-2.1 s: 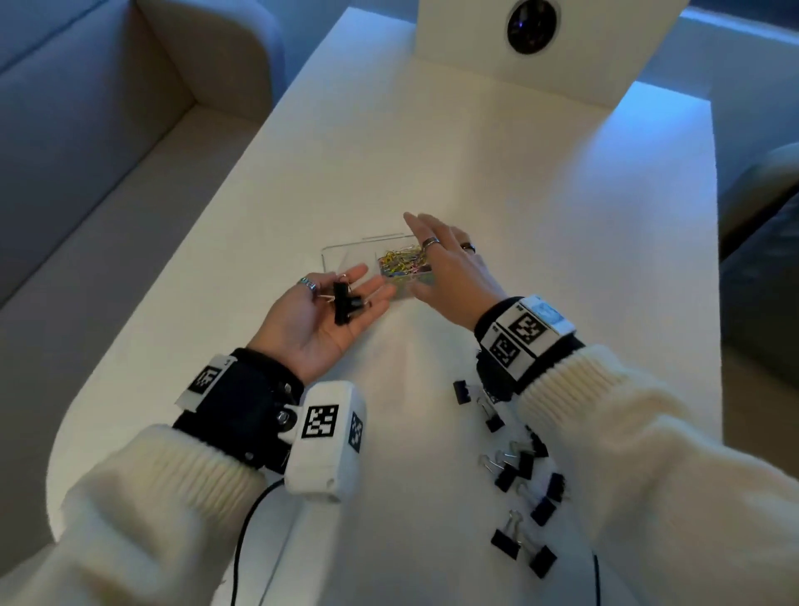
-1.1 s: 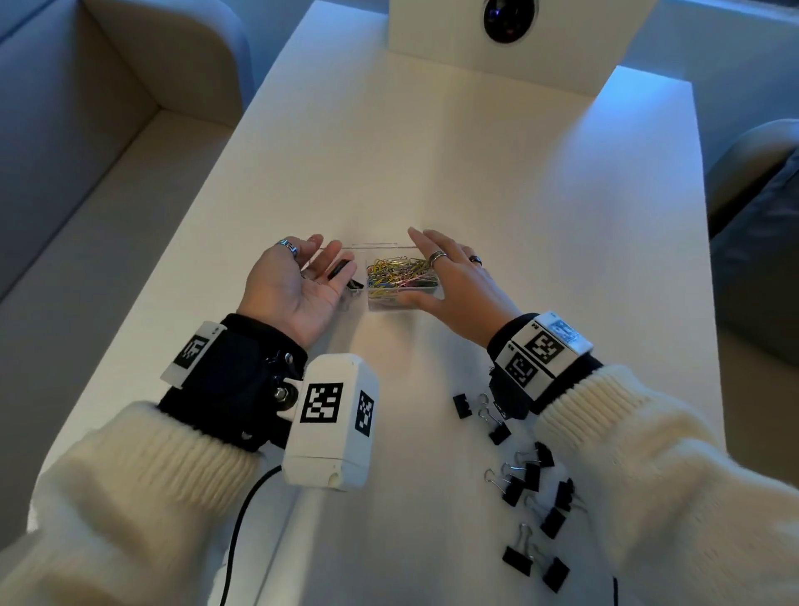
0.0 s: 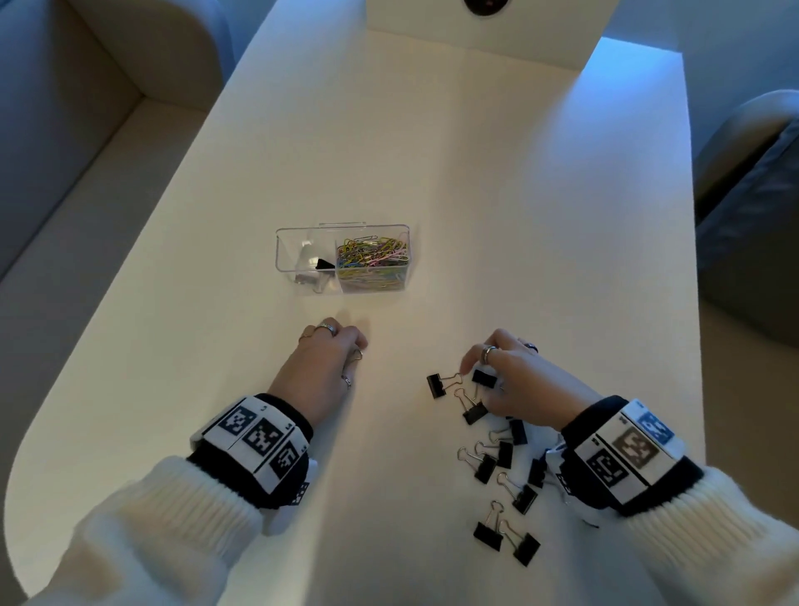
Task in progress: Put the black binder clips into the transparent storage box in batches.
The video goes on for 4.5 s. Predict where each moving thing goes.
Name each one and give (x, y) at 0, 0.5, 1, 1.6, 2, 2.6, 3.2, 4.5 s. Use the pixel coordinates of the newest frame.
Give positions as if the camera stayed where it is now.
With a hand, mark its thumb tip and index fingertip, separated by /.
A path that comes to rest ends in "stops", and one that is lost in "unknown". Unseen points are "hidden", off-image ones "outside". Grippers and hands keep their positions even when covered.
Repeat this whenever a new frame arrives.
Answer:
black binder clip: (484, 377) (498, 379) (396, 380) hidden hidden hidden hidden hidden
black binder clip: (436, 385) (436, 385) (435, 384) (397, 379) (387, 359) hidden hidden hidden
black binder clip: (518, 431) (518, 431) (518, 431) hidden hidden hidden hidden (539, 430)
left hand: (349, 359)/(364, 340) (375, 350)/(408, 354) (388, 349)/(425, 358) (389, 351)/(425, 354) (377, 345)/(414, 348) (333, 298)/(365, 295) (280, 235)/(289, 231) (488, 465)/(493, 429)
right hand: (490, 387)/(458, 368) (490, 391)/(476, 371) (436, 378)/(432, 346) (401, 380)/(402, 341) (470, 431)/(462, 409) (381, 273)/(392, 231) (368, 264)/(382, 213) (550, 431)/(530, 416)

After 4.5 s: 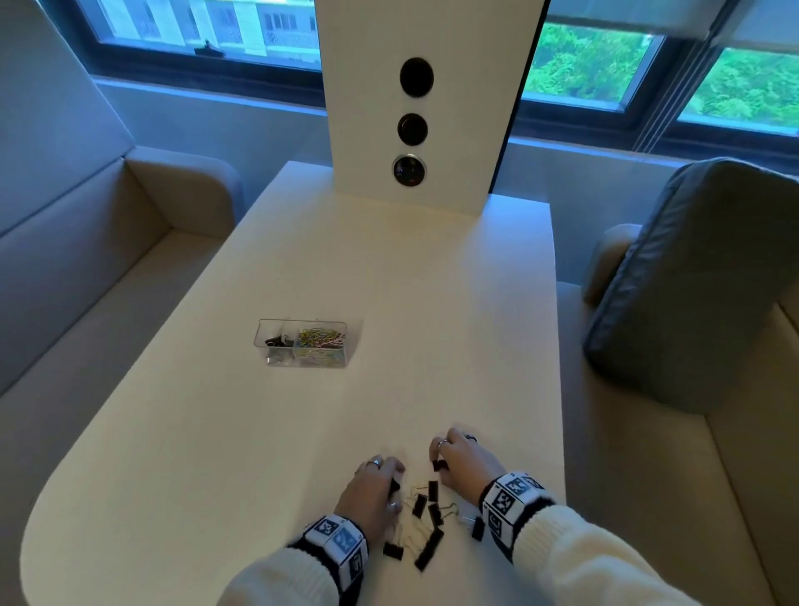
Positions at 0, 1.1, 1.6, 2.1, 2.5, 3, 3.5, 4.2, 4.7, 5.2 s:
black binder clip: (419, 505) (419, 505) (419, 505) (419, 505) (419, 505) (419, 505) (418, 512) (390, 490) (368, 474) hidden
black binder clip: (433, 491) (433, 489) (348, 420) hidden hidden hidden hidden hidden hidden hidden
black binder clip: (441, 465) (370, 447) hidden hidden hidden hidden hidden hidden hidden hidden
black binder clip: (395, 487) (352, 452) (318, 428) hidden hidden hidden hidden hidden hidden hidden
black binder clip: (436, 514) (436, 514) (436, 514) (436, 514) (436, 514) (436, 514) (436, 514) (436, 514) (442, 487) (353, 443)
black binder clip: (463, 493) (463, 493) (463, 493) (463, 493) (463, 493) (463, 493) (464, 490) (469, 470) hidden hidden
left hand: (397, 489)/(404, 462) (366, 425)/(389, 429) (332, 402)/(354, 400) (265, 337)/(277, 329) (259, 326)/(277, 323) (289, 344)/(303, 331) (424, 527)/(428, 491) (406, 475)/(415, 466) (371, 459)/(395, 461) (346, 415)/(382, 425)
right hand: (444, 462)/(433, 453) (431, 491)/(426, 468) (339, 427)/(338, 400) (316, 343)/(321, 315) (329, 346)/(321, 318) (399, 350)/(396, 346) (461, 513)/(451, 479) (464, 473)/(468, 472) (433, 488)/(451, 467) (347, 447)/(356, 426)

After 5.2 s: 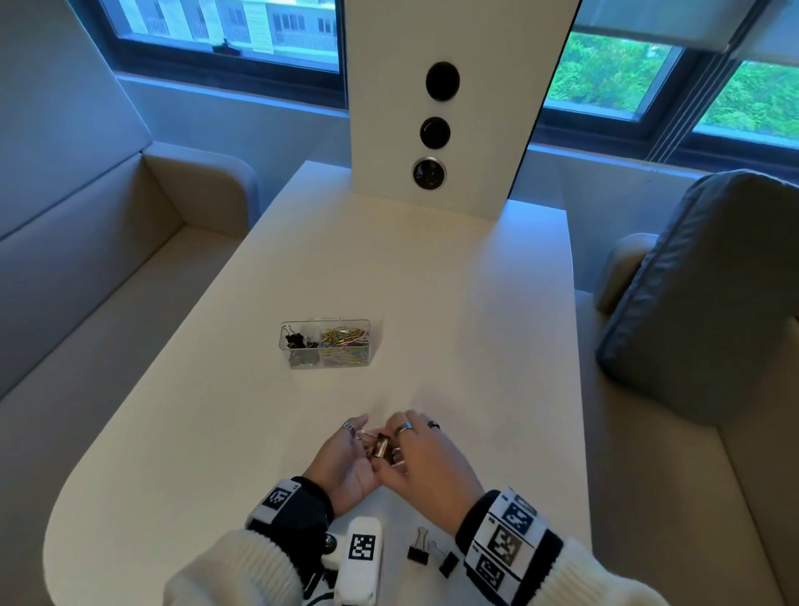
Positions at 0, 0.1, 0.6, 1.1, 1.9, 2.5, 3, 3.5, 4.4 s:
black binder clip: (382, 446) (361, 439) (310, 402) hidden hidden hidden hidden hidden hidden
black binder clip: (465, 533) (465, 533) (465, 533) (465, 533) (465, 533) (465, 533) (465, 533) (469, 533) (471, 423)
black binder clip: (502, 535) (502, 535) (502, 535) (502, 535) (502, 535) (502, 535) (500, 509) hidden hidden
black binder clip: (418, 555) (418, 555) (418, 555) (418, 555) (418, 555) (424, 556) (413, 510) (409, 488) (402, 439)
black binder clip: (448, 564) (448, 564) (448, 564) (448, 564) (448, 564) (448, 564) (448, 564) (448, 563) (406, 455)
left hand: (374, 417)/(411, 429) (364, 408)/(404, 420) (304, 377)/(329, 379) (290, 336)/(290, 328) (302, 369)/(318, 364) (427, 572)/(437, 527) (422, 522)/(429, 510) (455, 585)/(444, 537) (408, 427)/(415, 450)
right hand: (379, 450)/(386, 429) (359, 462)/(368, 440) (334, 348)/(348, 316) (337, 348)/(343, 314) (398, 366)/(401, 342) (491, 551)/(475, 508) (490, 514)/(492, 509) (474, 523)/(459, 515) (471, 433)/(472, 430)

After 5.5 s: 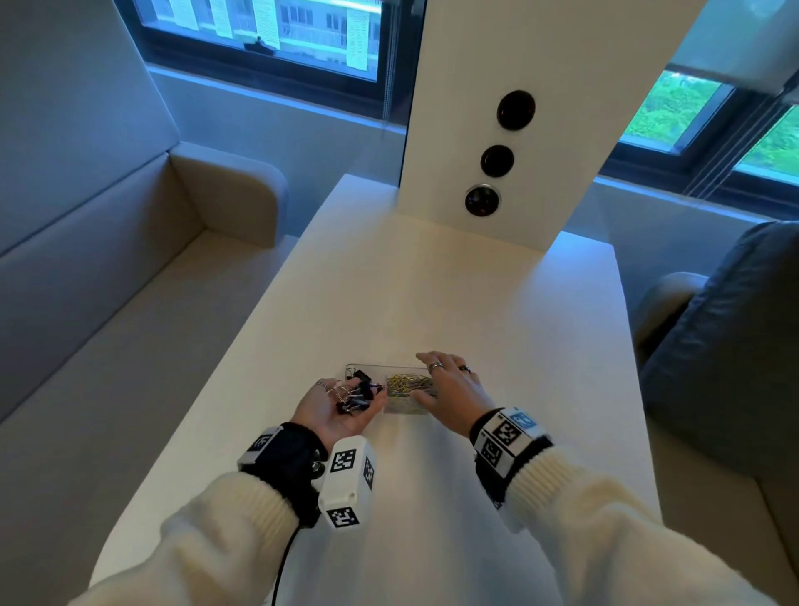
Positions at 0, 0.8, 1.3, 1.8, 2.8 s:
transparent storage box: (390, 387) (386, 387) (388, 387) (390, 389) (450, 422)
left hand: (350, 381)/(367, 383) (355, 366)/(357, 357) (352, 380)/(369, 351) (363, 404)/(363, 364) (436, 419)/(422, 393)
right hand: (413, 387)/(419, 349) (402, 380)/(401, 348) (416, 392)/(414, 360) (428, 400)/(429, 360) (488, 441)/(498, 412)

